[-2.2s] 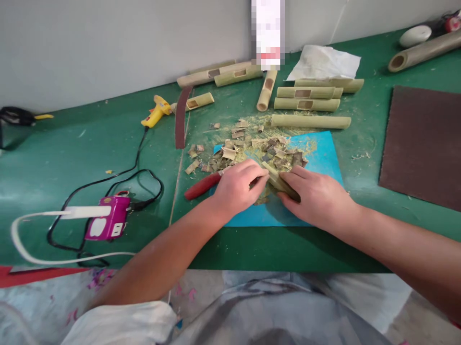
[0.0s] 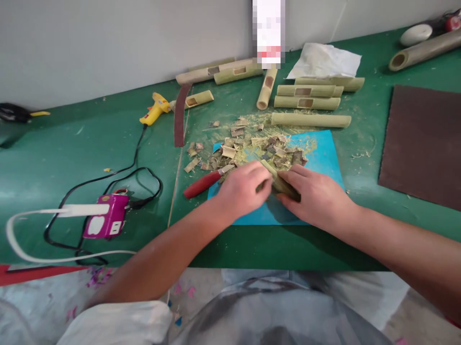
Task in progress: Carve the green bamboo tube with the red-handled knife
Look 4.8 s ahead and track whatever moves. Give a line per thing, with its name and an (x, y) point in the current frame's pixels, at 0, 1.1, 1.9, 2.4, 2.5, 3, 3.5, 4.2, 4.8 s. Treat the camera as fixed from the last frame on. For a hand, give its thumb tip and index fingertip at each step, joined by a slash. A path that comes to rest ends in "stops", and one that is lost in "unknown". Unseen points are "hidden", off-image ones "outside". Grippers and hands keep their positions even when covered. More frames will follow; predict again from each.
small piece of sandpaper: (261, 185) (254, 175) (251, 172) (252, 174) (259, 184) (249, 171) (255, 172) (259, 185) (260, 186)
left hand: (271, 179)/(271, 188) (262, 169)/(261, 178) (262, 170)/(260, 179) (262, 170)/(262, 178) (264, 172)/(264, 180) (256, 168)/(257, 172) (255, 172)/(258, 172) (257, 186)/(260, 189) (256, 186)/(259, 190)
right hand: (283, 193)/(280, 187) (283, 193)/(281, 186) (284, 193)/(281, 185) (283, 193)/(280, 185) (284, 194)/(281, 186) (284, 193)/(280, 184) (294, 190)/(284, 181) (274, 194)/(272, 186) (274, 195)/(273, 187)

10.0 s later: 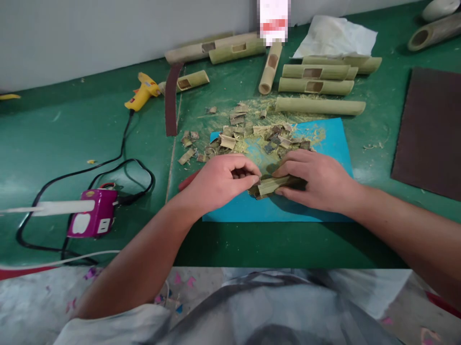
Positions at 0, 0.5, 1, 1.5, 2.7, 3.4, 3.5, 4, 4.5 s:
small piece of sandpaper: (259, 177) (260, 180) (259, 185) (259, 189) (257, 190) (258, 187) (264, 185) (258, 188) (264, 184)
left hand: (257, 178)/(259, 180) (258, 180)/(258, 183) (253, 187)/(257, 189) (253, 183)/(257, 195) (255, 184)/(257, 195) stops

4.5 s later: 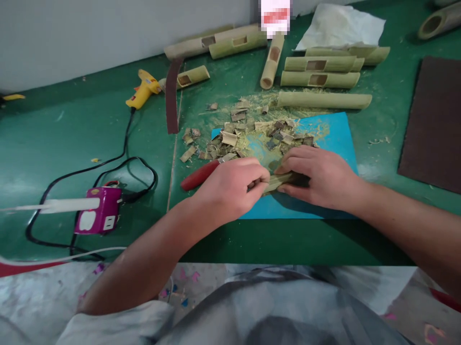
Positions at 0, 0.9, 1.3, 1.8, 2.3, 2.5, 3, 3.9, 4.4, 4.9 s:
small piece of sandpaper: (265, 181) (267, 181) (267, 181) (256, 184) (263, 175) (263, 177) (263, 178) (264, 180) (269, 175) (267, 168)
left hand: (259, 182)/(259, 192) (261, 178)/(260, 190) (260, 182)/(259, 193) (253, 181)/(253, 191) (260, 175)/(263, 179) (259, 176)/(263, 184) (262, 175)/(263, 184) (262, 178)/(262, 189) (263, 175)/(262, 186) (263, 170)/(269, 170)

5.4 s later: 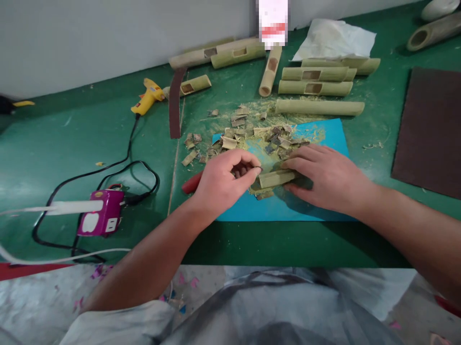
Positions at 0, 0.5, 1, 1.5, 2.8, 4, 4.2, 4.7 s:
small piece of sandpaper: (260, 168) (253, 157) (260, 170) (263, 181) (267, 185) (267, 184) (261, 188) (268, 184)
left hand: (256, 169)/(258, 170) (250, 160)/(247, 160) (259, 172)/(258, 170) (262, 184)/(262, 183) (267, 186)/(263, 192) stops
right hand: (286, 184)/(281, 172) (298, 175)/(295, 172) (292, 180)/(290, 173) (284, 187)/(284, 179) (285, 188)/(288, 179) stops

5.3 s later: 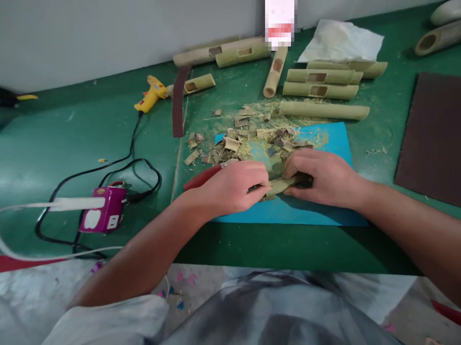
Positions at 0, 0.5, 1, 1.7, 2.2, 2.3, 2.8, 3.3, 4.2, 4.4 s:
small piece of sandpaper: (267, 187) (267, 187) (269, 185) (262, 171) (262, 174) (262, 174) (264, 176) (264, 177) (260, 168) (260, 168)
left hand: (268, 188)/(261, 197) (269, 188)/(261, 196) (274, 185)/(269, 189) (261, 171)/(263, 172) (262, 174)/(265, 175) (262, 174)/(265, 176) (263, 176)/(265, 178) (265, 177)/(267, 179) (258, 169)/(263, 169) (259, 170)/(263, 168)
right hand: (284, 191)/(289, 182) (284, 191)/(290, 183) (284, 191)/(286, 182) (294, 184)/(289, 173) (296, 180)/(288, 174) (296, 178)/(289, 174) (299, 176)/(292, 172) (299, 177)/(292, 171) (295, 188)/(293, 180) (295, 189)/(293, 181)

